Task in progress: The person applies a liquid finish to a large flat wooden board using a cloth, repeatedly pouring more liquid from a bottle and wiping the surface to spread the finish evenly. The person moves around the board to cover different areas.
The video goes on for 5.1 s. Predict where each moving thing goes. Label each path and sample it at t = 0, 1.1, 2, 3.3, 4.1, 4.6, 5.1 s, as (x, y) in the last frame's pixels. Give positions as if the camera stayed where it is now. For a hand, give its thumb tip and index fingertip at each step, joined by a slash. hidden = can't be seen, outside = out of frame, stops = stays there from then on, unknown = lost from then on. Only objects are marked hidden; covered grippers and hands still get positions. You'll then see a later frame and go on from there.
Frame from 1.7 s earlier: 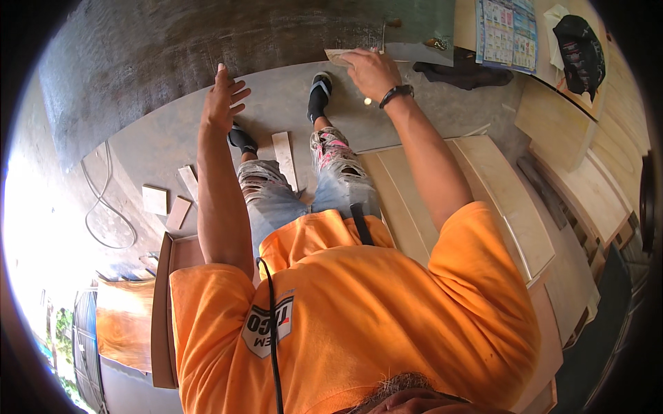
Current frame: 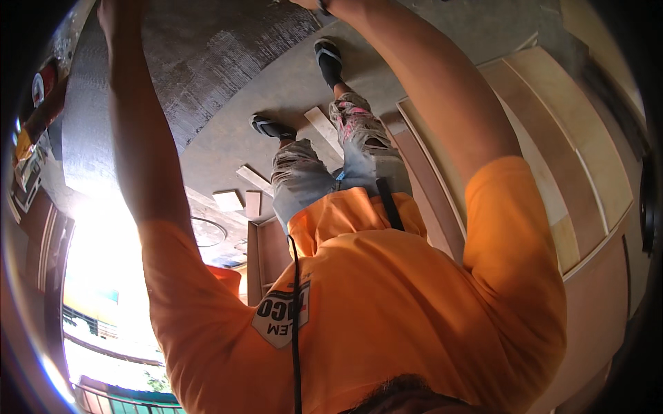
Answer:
small flat wooden spreader: hidden outside outside (314, 31) outside outside (359, 15)
right hand: outside outside (294, 0)/outside (323, 35)/(319, 32) outside outside (371, 20)/(360, 14)

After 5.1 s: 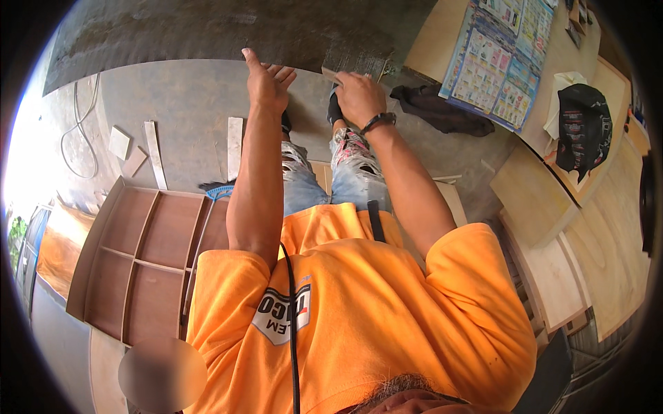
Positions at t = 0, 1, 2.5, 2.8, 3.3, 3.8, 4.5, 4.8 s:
small flat wooden spreader: (338, 78) (377, 28) (341, 26) (355, 38) (383, 57) (378, 112) (465, 69) (473, 81)
left hand: (244, 52)/(266, 66) (286, 57)/(299, 70) (284, 59)/(299, 70) (278, 61)/(295, 71) (274, 61)/(291, 72) (280, 60)/(299, 70) (263, 59)/(287, 67) (257, 74)/(272, 88)
right hand: (342, 87)/(340, 77) (382, 36)/(376, 27) (351, 26)/(343, 23) (372, 43)/(362, 40) (393, 69)/(386, 59) (392, 118)/(384, 108) (475, 81)/(470, 65) (482, 96)/(478, 79)

